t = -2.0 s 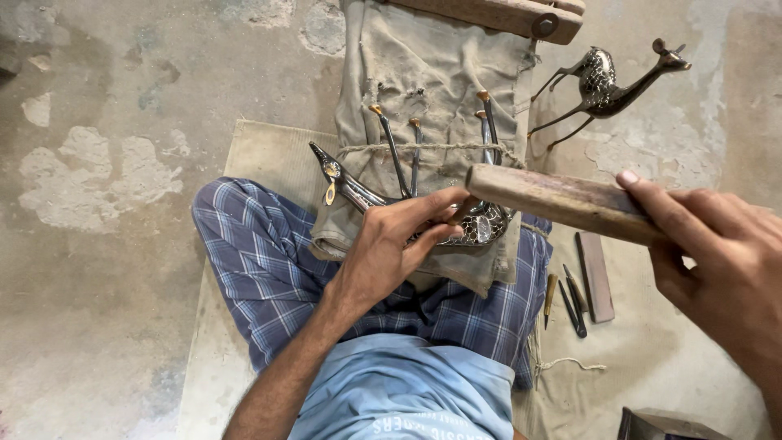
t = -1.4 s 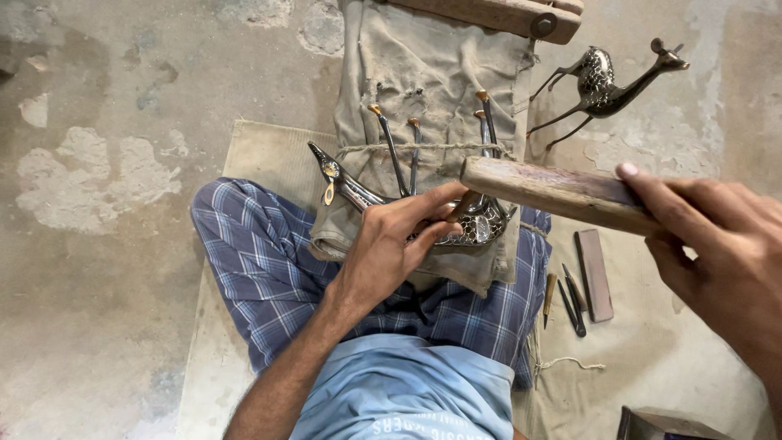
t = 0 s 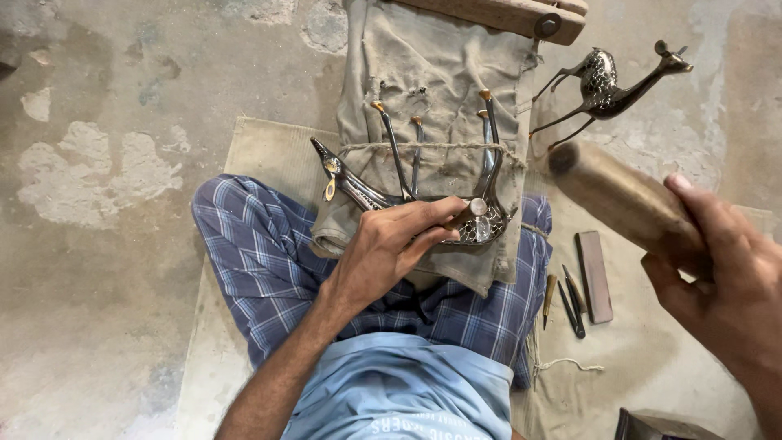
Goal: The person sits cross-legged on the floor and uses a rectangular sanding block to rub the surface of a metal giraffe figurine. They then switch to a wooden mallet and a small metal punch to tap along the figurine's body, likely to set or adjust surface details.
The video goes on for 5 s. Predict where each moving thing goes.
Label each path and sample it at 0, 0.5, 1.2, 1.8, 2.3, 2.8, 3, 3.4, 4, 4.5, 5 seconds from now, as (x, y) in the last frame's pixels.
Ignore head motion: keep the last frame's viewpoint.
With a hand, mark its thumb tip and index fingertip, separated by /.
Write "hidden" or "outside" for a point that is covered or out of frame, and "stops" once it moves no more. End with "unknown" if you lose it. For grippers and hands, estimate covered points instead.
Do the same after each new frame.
wooden mallet stick: (635, 210) (582, 224) (597, 229) (587, 225) (590, 222) (589, 219) (654, 203) (637, 206) (578, 220) (577, 217) (573, 209)
right hand: (648, 246)/(654, 181) (638, 254)/(626, 199) (635, 252)/(647, 202) (649, 257)/(642, 203) (641, 255)/(641, 205) (640, 250)/(633, 204) (635, 249)/(654, 199) (648, 243)/(678, 185) (637, 249)/(627, 204) (637, 244)/(624, 200) (633, 249)/(619, 196)

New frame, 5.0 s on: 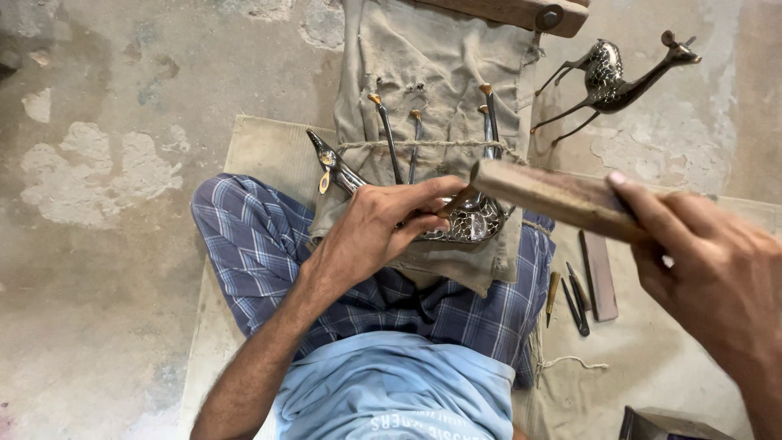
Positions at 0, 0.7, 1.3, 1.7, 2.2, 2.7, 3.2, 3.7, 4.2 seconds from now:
wooden mallet stick: (577, 203) (578, 195) (642, 181) (615, 181) (628, 181) (596, 188) (569, 202) (639, 171) (685, 168)
right hand: (640, 244)/(625, 189) (654, 227)/(636, 177) (650, 217)/(671, 148) (640, 231)/(668, 159) (631, 229)/(640, 162) (637, 234)/(647, 168) (639, 254)/(628, 194) (643, 227)/(668, 163) (628, 227)/(650, 181)

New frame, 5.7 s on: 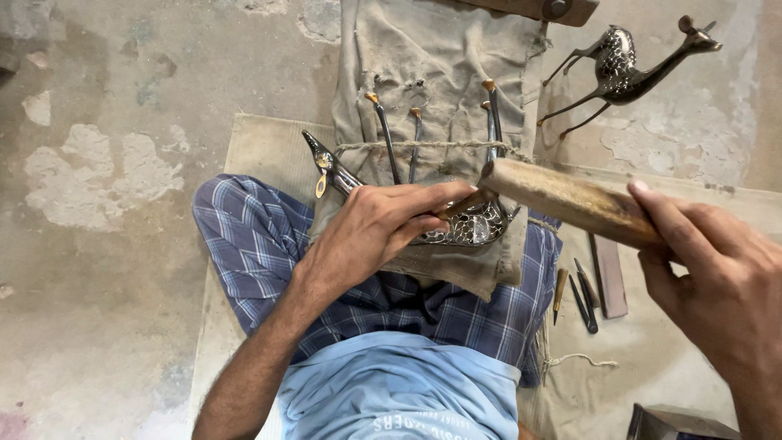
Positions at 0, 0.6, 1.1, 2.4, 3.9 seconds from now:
wooden mallet stick: (586, 205) (628, 203) (679, 203) (691, 267) (570, 49)
small metal punch: (464, 204) (474, 207) (475, 207) (425, 166) (428, 160)
left hand: (443, 229)/(470, 184) (441, 233)/(474, 192) (441, 231)/(478, 194) (427, 205)/(418, 143) (436, 198)/(425, 148)
right hand: (656, 248)/(648, 194) (648, 236)/(663, 189) (645, 241)/(676, 203) (640, 266)/(692, 249) (649, 150)/(613, 59)

